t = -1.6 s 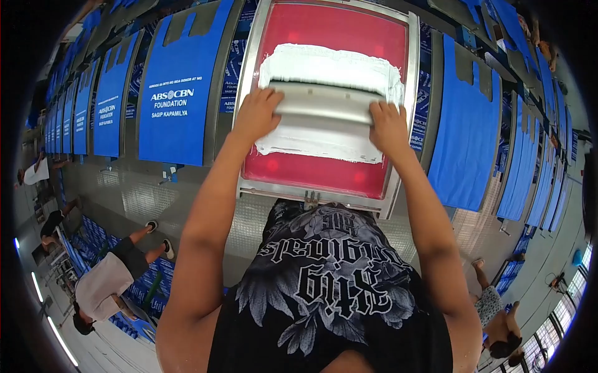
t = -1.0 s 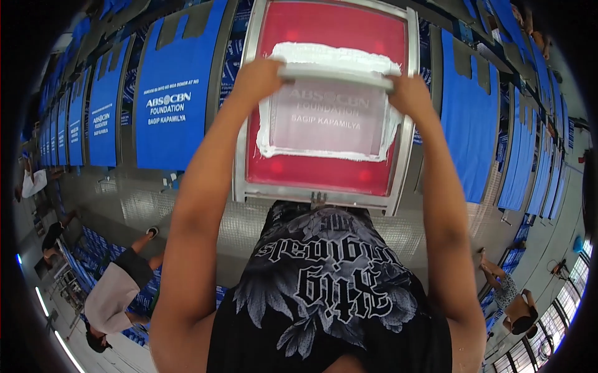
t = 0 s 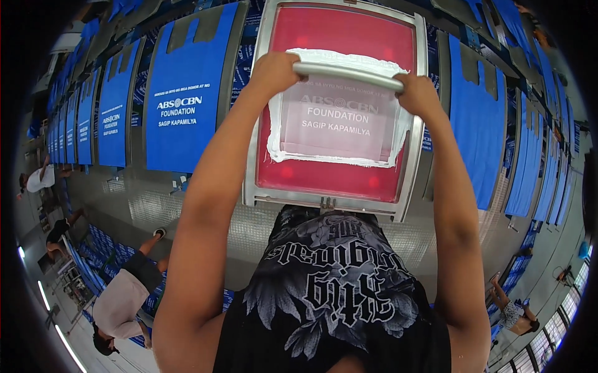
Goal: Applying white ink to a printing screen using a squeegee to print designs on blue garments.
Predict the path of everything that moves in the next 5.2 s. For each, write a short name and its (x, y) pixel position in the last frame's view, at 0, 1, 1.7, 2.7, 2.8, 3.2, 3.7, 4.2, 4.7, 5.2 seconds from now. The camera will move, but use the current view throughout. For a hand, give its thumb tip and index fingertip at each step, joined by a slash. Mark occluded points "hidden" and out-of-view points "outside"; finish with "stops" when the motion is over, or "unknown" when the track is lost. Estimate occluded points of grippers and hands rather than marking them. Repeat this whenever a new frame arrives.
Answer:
metal squeegee: (348, 75) (338, 53) (329, 174) (348, 131) (360, 134) (384, 128) (383, 118) (385, 129) (391, 109) (380, 168)
red printing screen with aluminum frame: (338, 104) (338, 104) (335, 110) (342, 108) (352, 112) (377, 111) stops
left hand: (304, 78)/(296, 69) (314, 211)/(300, 212) (333, 215)/(331, 227) (257, 152)/(255, 146) (268, 148)/(266, 142) (307, 138)/(304, 134) (308, 130)/(301, 125) (311, 137)/(296, 128) (348, 107)/(350, 95) (338, 171)/(345, 157)
right hand: (403, 94)/(395, 83) (399, 70)/(393, 56) (369, 190)/(357, 174) (402, 140)/(403, 131) (408, 148)/(409, 138) (426, 139)/(427, 131) (424, 134)/(425, 128) (424, 139)/(425, 131) (435, 123)/(430, 112) (422, 176)/(415, 163)

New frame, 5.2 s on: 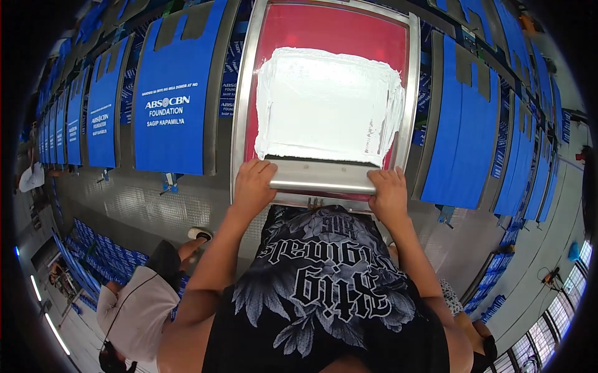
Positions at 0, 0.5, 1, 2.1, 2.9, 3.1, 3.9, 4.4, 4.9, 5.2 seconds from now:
metal squeegee: (322, 176) (324, 165) (329, 137) (323, 45) (329, 142) (329, 123) (456, 164) (451, 147) (449, 175) (466, 161)
red printing screen with aluminum frame: (329, 101) (329, 101) (329, 101) (325, 104) (326, 111) (327, 108) (457, 147) (452, 140) stops
left hand: (269, 179)/(276, 163) (264, 167)/(273, 154) (272, 140)/(274, 124) (317, 214)/(315, 223) (318, 204)/(310, 216) (272, 161)/(263, 167) (395, 168)/(382, 155) (391, 152)/(376, 141) (433, 180)/(434, 158) (441, 152)/(445, 148)
right hand: (382, 188)/(374, 171) (385, 183)/(376, 162) (396, 152)/(386, 135) (374, 55)/(363, 37) (389, 163)/(391, 146) (386, 145)/(387, 134) (489, 182)/(487, 174) (484, 166)/(483, 158) (480, 193)/(481, 182) (488, 176)/(486, 164)

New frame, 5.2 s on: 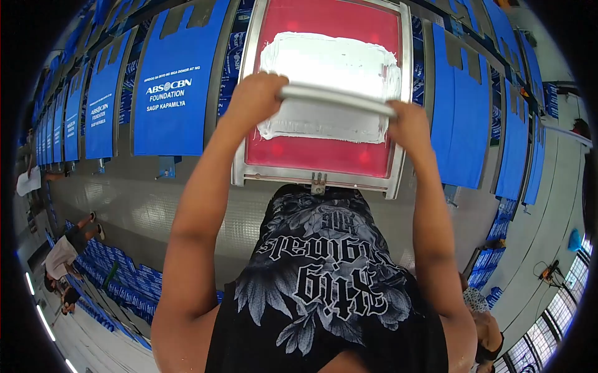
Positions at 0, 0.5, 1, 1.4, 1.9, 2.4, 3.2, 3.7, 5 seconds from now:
metal squeegee: (336, 100) (326, 155) (329, 143) (335, 66) (336, 49) (330, 35) (326, 146) (327, 105) (451, 137)
red printing screen with aluminum frame: (327, 84) (327, 84) (327, 84) (327, 84) (327, 84) (327, 84) (327, 79) (322, 88) (443, 119)
left hand: (280, 94)/(283, 87) (270, 159)/(277, 142) (276, 149)/(280, 130) (291, 68)/(284, 58) (297, 54)/(290, 41) (314, 193)/(306, 202) (327, 186)/(319, 202) (227, 121)/(218, 123) (395, 134)/(378, 126)
right hand: (397, 122)/(388, 106) (383, 170)/(374, 153) (387, 156)/(378, 138) (396, 87)/(385, 73) (390, 67)/(381, 57) (388, 47)/(380, 32) (368, 156)/(359, 141) (385, 118)/(384, 109) (485, 151)/(483, 140)

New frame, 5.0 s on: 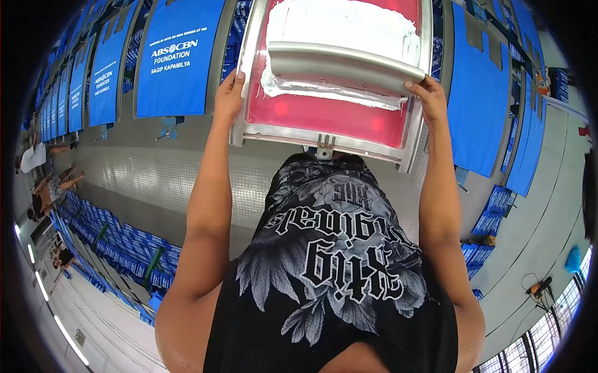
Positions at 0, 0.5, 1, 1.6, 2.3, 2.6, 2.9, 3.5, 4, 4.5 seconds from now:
metal squeegee: (344, 68) (346, 90) (342, 31) (350, 17) (341, 90) (350, 17) (337, 111) outside outside (327, 107)
left hand: (243, 73)/(240, 71) (263, 80)/(246, 57) (292, 35)/(298, 21) (302, 23)/(301, 12) (282, 83)/(287, 71) (307, 18)/(301, 8) (280, 106)/(291, 94) (301, 104)/(294, 104) (335, 166)/(331, 181) (335, 161)/(330, 177)
right hand: (407, 84)/(407, 72) (407, 109)/(409, 95) (398, 51)/(391, 37) (407, 45)/(398, 34) (405, 108)/(393, 89) (409, 39)/(397, 28) (395, 127)/(387, 108) (410, 13)/(402, 2) outside (381, 127)/(365, 108)

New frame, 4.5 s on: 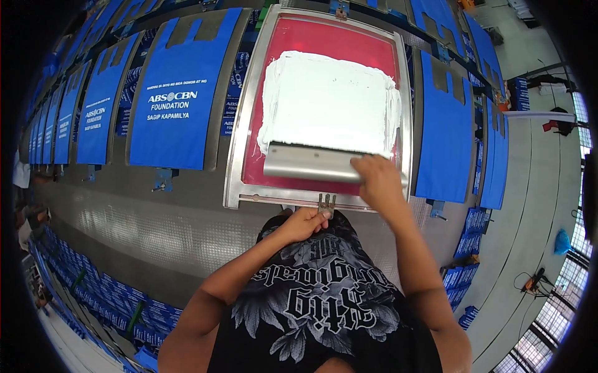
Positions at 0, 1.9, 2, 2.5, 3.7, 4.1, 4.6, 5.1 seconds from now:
metal squeegee: (322, 164) (329, 165) (332, 115) (332, 143) (332, 83) (326, 158) (321, 125) (436, 163)
red printing screen with aluminum frame: (328, 104) (331, 103) (331, 103) (331, 103) (331, 106) (329, 104) (326, 108) (432, 141)
left hand: (329, 213)/(324, 228) (275, 155)/(282, 139) (283, 115)/(286, 103) (281, 143)/(288, 130) (330, 211)/(326, 228) (322, 204)/(314, 220) (225, 132)/(215, 134) (368, 155)/(356, 147)
right hand: (370, 179)/(356, 163) (382, 168)/(371, 151) (383, 130)/(373, 119) (383, 158)/(373, 145) (379, 95)/(362, 78) (365, 172)/(363, 153) (368, 135)/(368, 129) (469, 179)/(468, 171)

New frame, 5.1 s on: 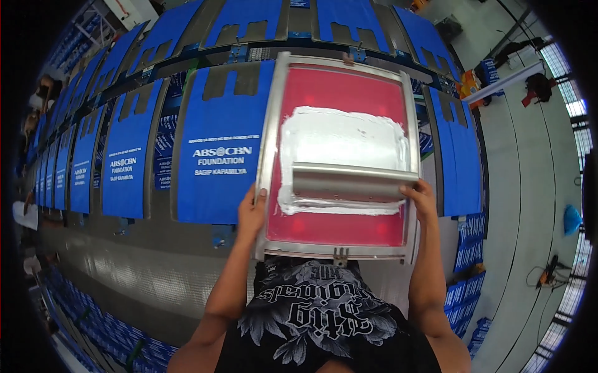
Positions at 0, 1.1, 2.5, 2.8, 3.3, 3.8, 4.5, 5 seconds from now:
metal squeegee: (353, 182) (374, 177) (373, 160) (372, 158) (376, 190) (365, 106) (370, 160) (373, 191)
red printing screen with aluminum frame: (342, 159) (367, 158) (367, 155) (367, 155) (367, 155) (367, 155) (363, 153) (355, 155)
left hand: (262, 191)/(258, 184) (305, 185)/(288, 177) (332, 164)/(329, 153) (333, 163)/(336, 152) (334, 194)/(338, 182) (352, 139)/(337, 126) (381, 247)/(378, 259) (367, 243)/(361, 256)
right hand: (401, 189)/(401, 180) (415, 178)/(414, 172) (417, 165)/(407, 157) (411, 164)/(403, 156) (416, 194)/(408, 183) (413, 114)/(403, 103) (409, 167)/(395, 155) (419, 194)/(417, 183)

